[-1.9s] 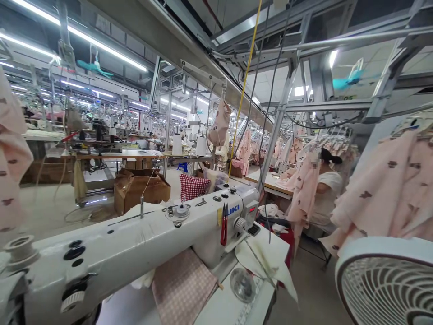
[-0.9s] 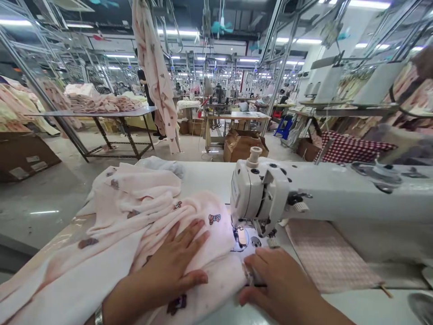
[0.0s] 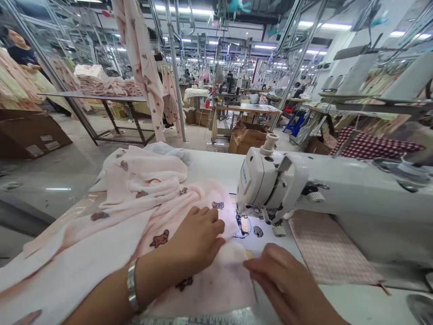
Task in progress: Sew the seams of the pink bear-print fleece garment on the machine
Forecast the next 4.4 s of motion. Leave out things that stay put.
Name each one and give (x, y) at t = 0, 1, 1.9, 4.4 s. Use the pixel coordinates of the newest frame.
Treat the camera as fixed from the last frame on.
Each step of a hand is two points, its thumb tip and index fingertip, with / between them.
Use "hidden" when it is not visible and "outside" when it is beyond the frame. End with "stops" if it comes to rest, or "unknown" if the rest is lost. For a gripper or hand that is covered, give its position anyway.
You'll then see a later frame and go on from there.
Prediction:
pink bear-print fleece garment: (135, 239) (141, 240) (148, 230) (155, 231)
left hand: (220, 239)/(220, 236) (233, 241)/(233, 248) (235, 277)/(247, 262) (238, 272)/(242, 252)
right hand: (256, 272)/(246, 267) (257, 254)/(247, 254) (256, 238)/(256, 244) (247, 238)/(253, 242)

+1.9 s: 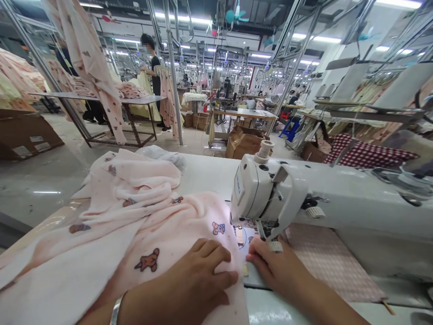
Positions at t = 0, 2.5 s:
left hand: (227, 297)/(240, 279) (230, 292)/(235, 268)
right hand: (250, 250)/(251, 256) (242, 250)/(248, 255)

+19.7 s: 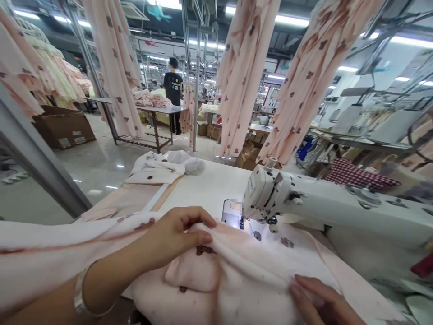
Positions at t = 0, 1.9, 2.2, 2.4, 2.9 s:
pink bear-print fleece garment: (196, 275) (186, 243) (187, 239) (185, 242) (184, 234)
left hand: (213, 235)/(214, 224) (250, 261)/(247, 234) (249, 258)/(247, 233) (245, 244)/(242, 242) (245, 277)/(249, 255)

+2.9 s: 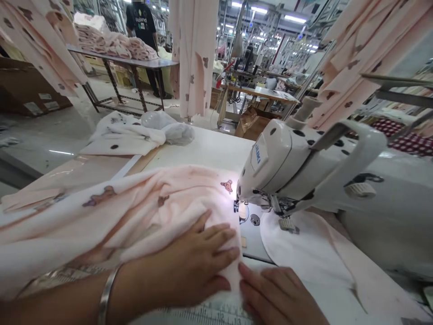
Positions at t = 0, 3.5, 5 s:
pink bear-print fleece garment: (152, 226) (132, 274) (155, 246)
left hand: (234, 286)/(242, 253) (220, 200)/(225, 201) (230, 234)/(232, 236)

